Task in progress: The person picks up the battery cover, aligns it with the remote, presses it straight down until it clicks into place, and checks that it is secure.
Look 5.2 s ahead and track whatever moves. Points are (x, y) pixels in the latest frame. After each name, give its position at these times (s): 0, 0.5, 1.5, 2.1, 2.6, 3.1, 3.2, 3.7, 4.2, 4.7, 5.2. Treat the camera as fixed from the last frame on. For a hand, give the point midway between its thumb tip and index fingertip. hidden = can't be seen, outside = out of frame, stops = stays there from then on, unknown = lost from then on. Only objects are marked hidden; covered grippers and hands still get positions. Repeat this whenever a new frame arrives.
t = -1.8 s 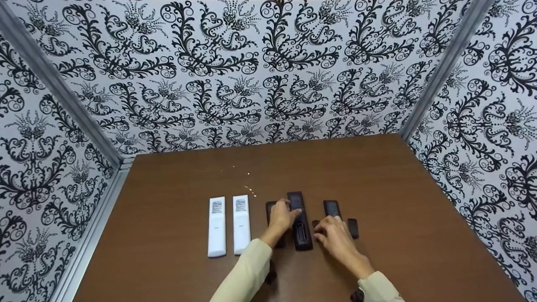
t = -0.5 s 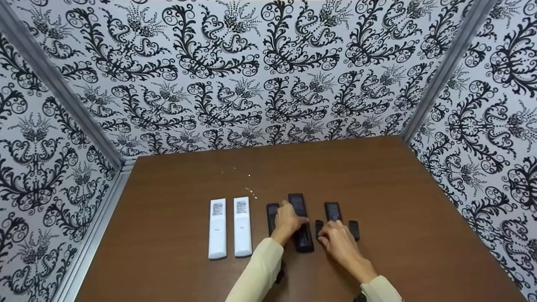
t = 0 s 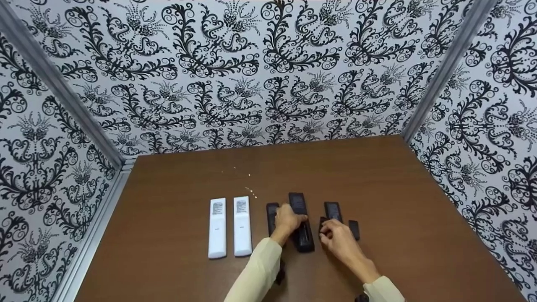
black battery cover: (323, 225) (316, 226) (307, 226) (304, 228) stops
right hand: (322, 236) (321, 235) (314, 222) (308, 221) stops

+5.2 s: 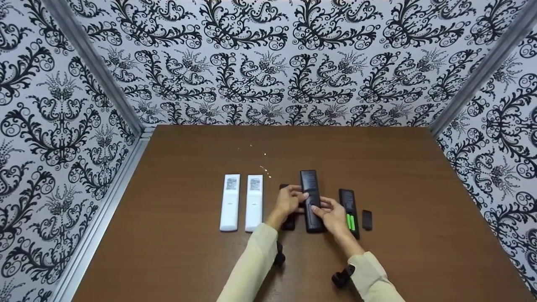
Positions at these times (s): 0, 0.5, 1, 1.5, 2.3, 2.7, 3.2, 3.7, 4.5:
left hand: (308, 193) (308, 194) (310, 198) (310, 200) (317, 195) (334, 195) (349, 202) stops
right hand: (318, 205) (318, 206) (318, 206) (317, 207) (330, 209) (348, 213) (366, 227) (368, 231) (367, 232)

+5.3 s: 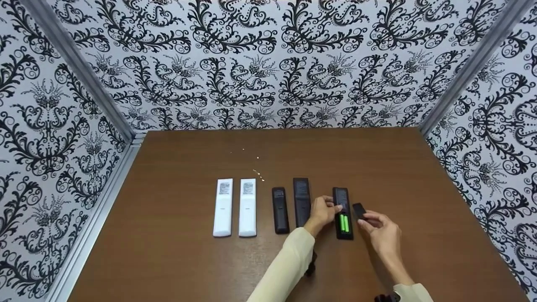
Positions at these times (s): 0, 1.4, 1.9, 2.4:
black battery cover: (361, 212) (346, 222) (345, 222) hidden
right hand: (363, 219) (348, 215) (347, 216) unknown

